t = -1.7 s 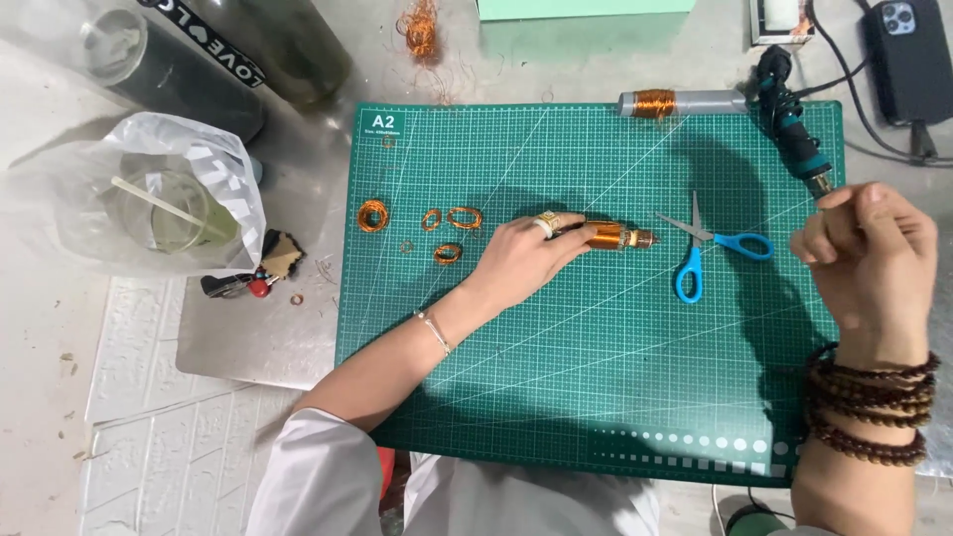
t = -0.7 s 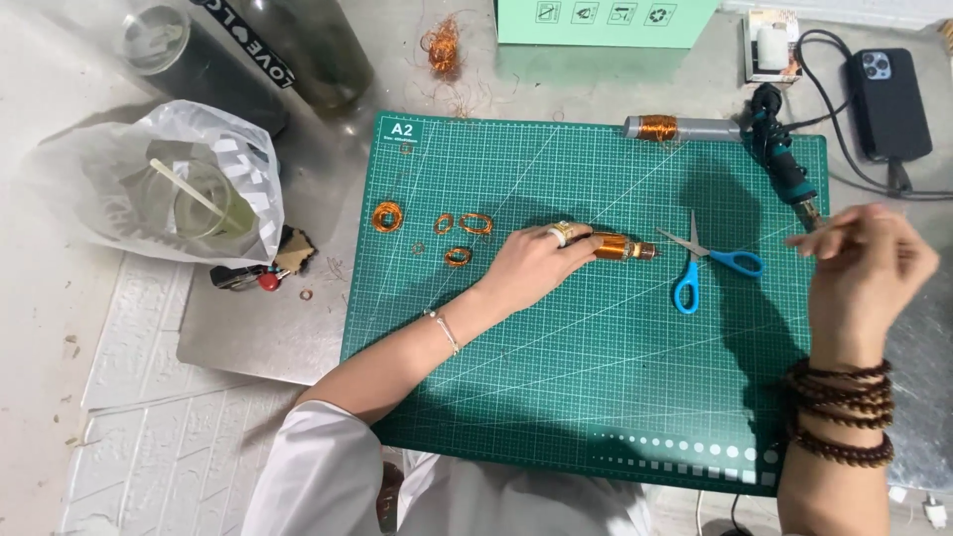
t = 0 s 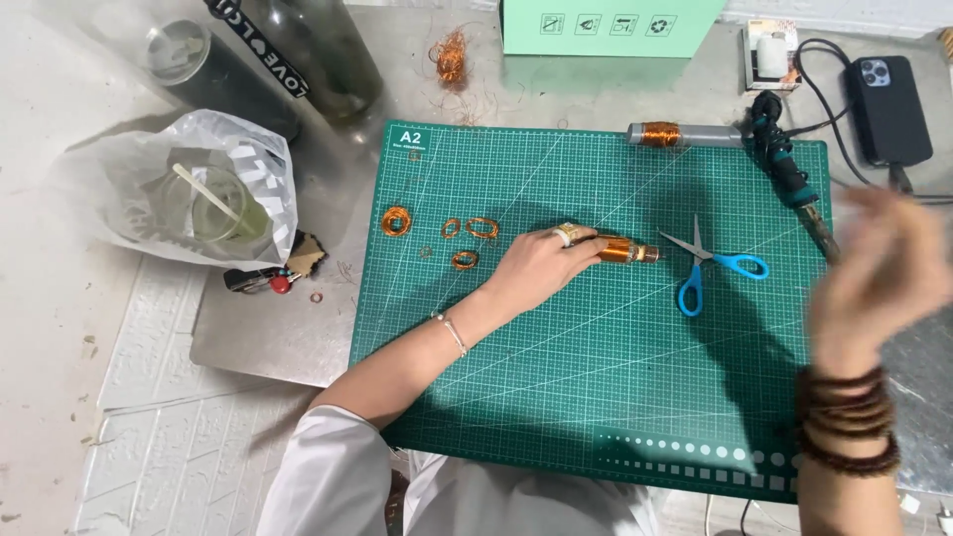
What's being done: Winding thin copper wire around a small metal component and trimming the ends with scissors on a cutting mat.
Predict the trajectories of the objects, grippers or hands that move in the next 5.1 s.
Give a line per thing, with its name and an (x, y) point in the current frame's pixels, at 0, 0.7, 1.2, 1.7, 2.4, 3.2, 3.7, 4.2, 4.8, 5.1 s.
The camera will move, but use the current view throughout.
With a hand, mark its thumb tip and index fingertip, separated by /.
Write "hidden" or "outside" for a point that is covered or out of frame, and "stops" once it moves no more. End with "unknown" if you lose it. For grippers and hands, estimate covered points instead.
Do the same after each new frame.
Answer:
thin copper wire strand: hidden hidden hidden hidden hidden (648, 260) (723, 264) (747, 273) (749, 280) (741, 262)
right hand: (885, 212)/(853, 197) (481, 319)/(462, 295) (488, 326)/(468, 296) (649, 255)/(641, 240) (633, 272)/(622, 265) (652, 272)/(652, 268) (770, 274)/(765, 266) (809, 272)/(812, 276) (808, 293)/(810, 299) (765, 297)/(755, 307)

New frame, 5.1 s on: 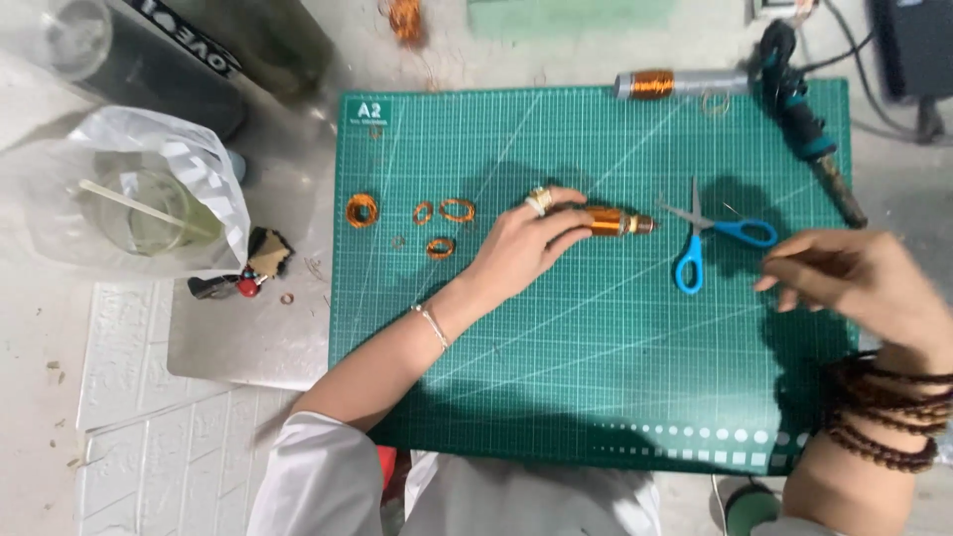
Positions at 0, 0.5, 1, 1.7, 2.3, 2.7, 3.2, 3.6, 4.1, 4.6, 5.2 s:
thin copper wire strand: (744, 231) (660, 254) (633, 268) (627, 274) (670, 227) (658, 229) (653, 224) (650, 225) (651, 225) (643, 226) (660, 227)
left hand: (582, 235)/(589, 221) (588, 232)/(596, 221) (616, 270)/(622, 262) (618, 269)/(617, 267) (579, 227)/(582, 224) (577, 222)/(578, 218) (581, 228)/(581, 209) stops
right hand: (771, 270)/(759, 280) (688, 249)/(677, 245) (651, 263)/(644, 258) (636, 270)/(628, 270) (683, 227)/(680, 228) (672, 227)/(669, 226) (668, 222)/(664, 223) (661, 223)/(659, 223) (664, 224)/(661, 225) (652, 228)/(651, 227) (669, 229)/(668, 227)

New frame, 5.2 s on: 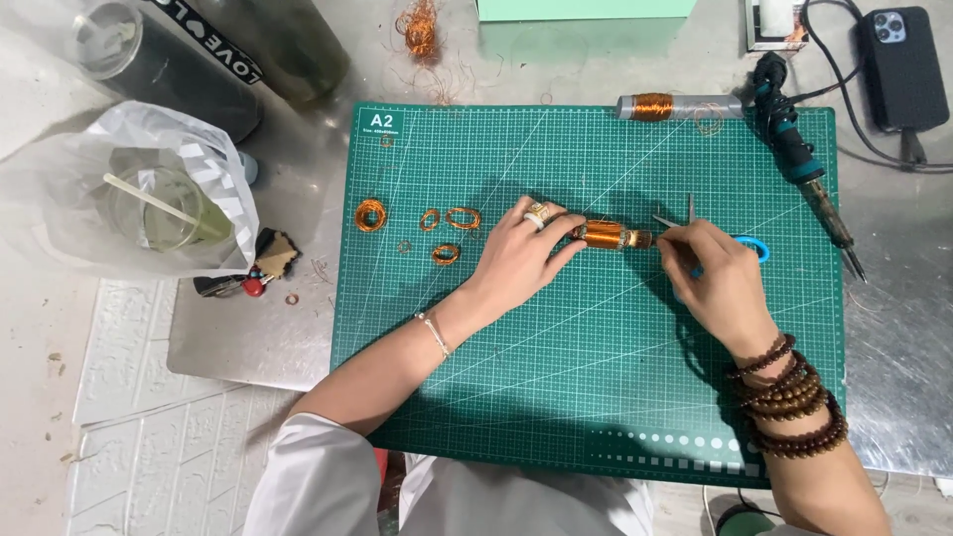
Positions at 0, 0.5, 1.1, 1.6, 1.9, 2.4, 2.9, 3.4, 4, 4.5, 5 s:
thin copper wire strand: (654, 241) (649, 240) (647, 242) (647, 246) (642, 243) (644, 242) (639, 244) (644, 242) (639, 241) (638, 243) (630, 242)
right hand: (662, 243)/(662, 242) (660, 241)/(659, 239) (659, 240)/(660, 243) (658, 245)/(656, 246) (652, 244)/(652, 241) (649, 245)/(652, 243) (643, 247)/(648, 247) (653, 242)/(653, 238) (648, 243)/(648, 241) (645, 246)/(648, 246) (641, 241)/(638, 239)

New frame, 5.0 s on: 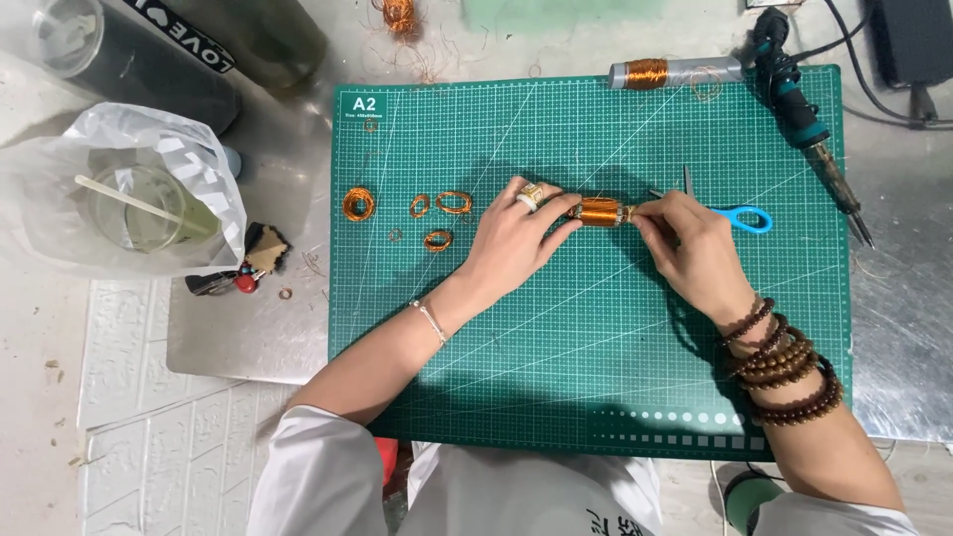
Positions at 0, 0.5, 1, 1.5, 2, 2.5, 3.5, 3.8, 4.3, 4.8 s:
thin copper wire strand: (628, 217) (629, 213) (620, 235) (614, 235) (608, 248) (626, 224) (644, 218) (641, 219) stops
left hand: (577, 220)/(578, 203) (578, 223)/(577, 204) (607, 258)/(609, 238) (584, 238)/(586, 239) (596, 253)/(598, 256) (565, 236)/(571, 241) (582, 226)/(590, 197) (582, 226)/(592, 202) (582, 227)/(590, 203) (582, 229)/(576, 200)
right hand: (639, 216)/(637, 214) (639, 213)/(637, 215) (631, 237)/(624, 242) (640, 235)/(634, 237) (618, 248)/(611, 248) (660, 220)/(652, 228) (652, 222)/(653, 214) (652, 222)/(656, 215) (642, 228)/(648, 217) (646, 227)/(657, 220)

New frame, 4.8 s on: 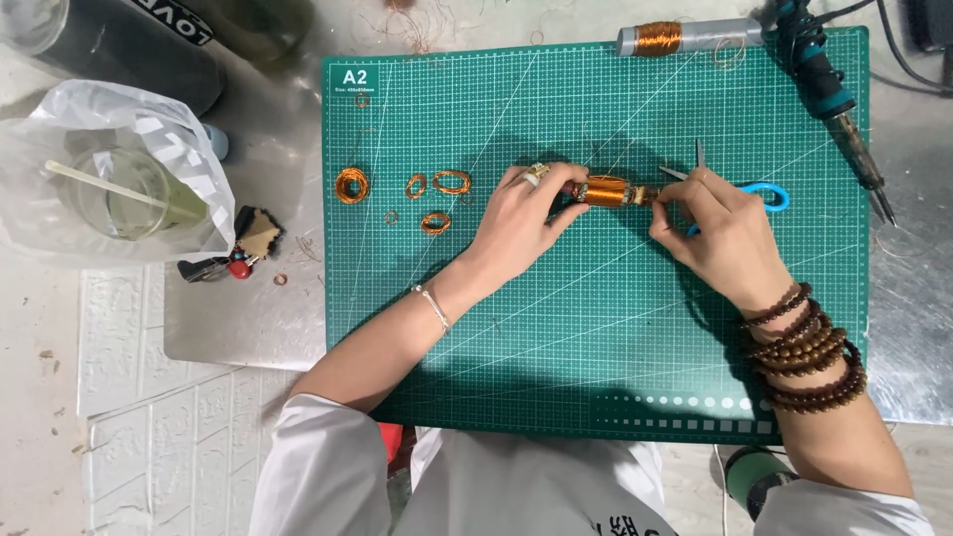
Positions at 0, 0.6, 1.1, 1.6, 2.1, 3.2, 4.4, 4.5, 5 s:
thin copper wire strand: (648, 204) (651, 206) (637, 211) (637, 209) (630, 205) (625, 230) (616, 233) stops
left hand: (586, 208)/(581, 177) (593, 201)/(589, 196) (580, 203)/(579, 195) (584, 198)/(585, 195) (582, 193)/(585, 186) (605, 234)/(606, 230) (594, 235)/(594, 237) (590, 229)/(592, 236) (598, 229)/(600, 232)
right hand: (654, 206)/(666, 198) (698, 209)/(699, 221) (671, 229)/(676, 229) (662, 222)/(668, 218) (649, 216)/(664, 214) (635, 233)/(638, 240) (636, 233)/(628, 235) (639, 233)/(630, 236) (630, 247)/(614, 233)

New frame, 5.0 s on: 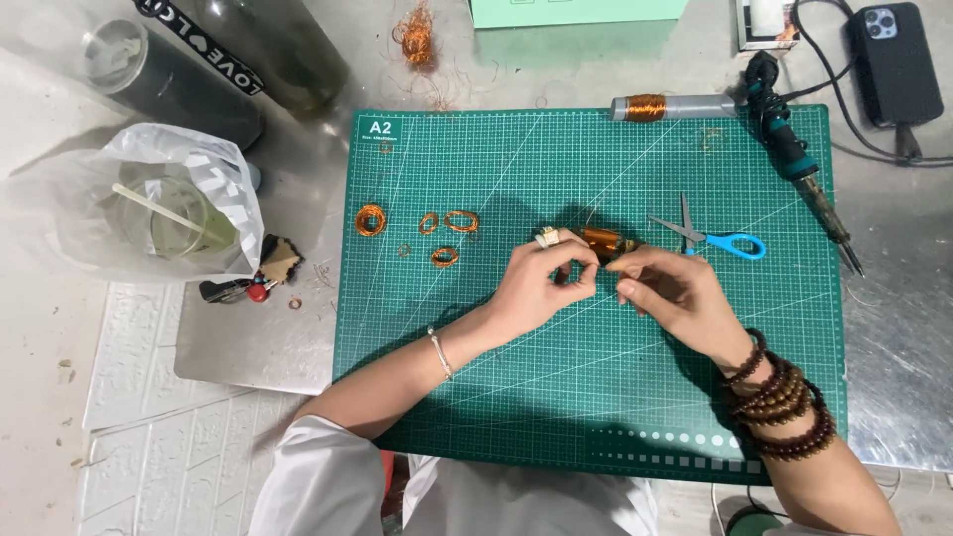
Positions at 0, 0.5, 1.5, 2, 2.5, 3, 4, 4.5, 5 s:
thin copper wire strand: (605, 268) (608, 277) (616, 271) (613, 279) (609, 269) (614, 274) (615, 275) (619, 270) (642, 257)
left hand: (593, 268)/(595, 270) (601, 284)/(603, 284) (597, 272)/(603, 271) (607, 287)/(606, 280) (584, 267)/(588, 272) (604, 276)/(607, 273) (605, 279)/(609, 277) (586, 275)/(591, 274) (569, 244)/(570, 244)
right hand: (622, 285)/(608, 271) (616, 288)/(607, 283) (622, 279)/(621, 279) (619, 286)/(616, 283) (626, 282)/(623, 281) (619, 280)/(609, 282) (623, 282)/(614, 282) (634, 282)/(626, 281) (651, 262)/(654, 262)

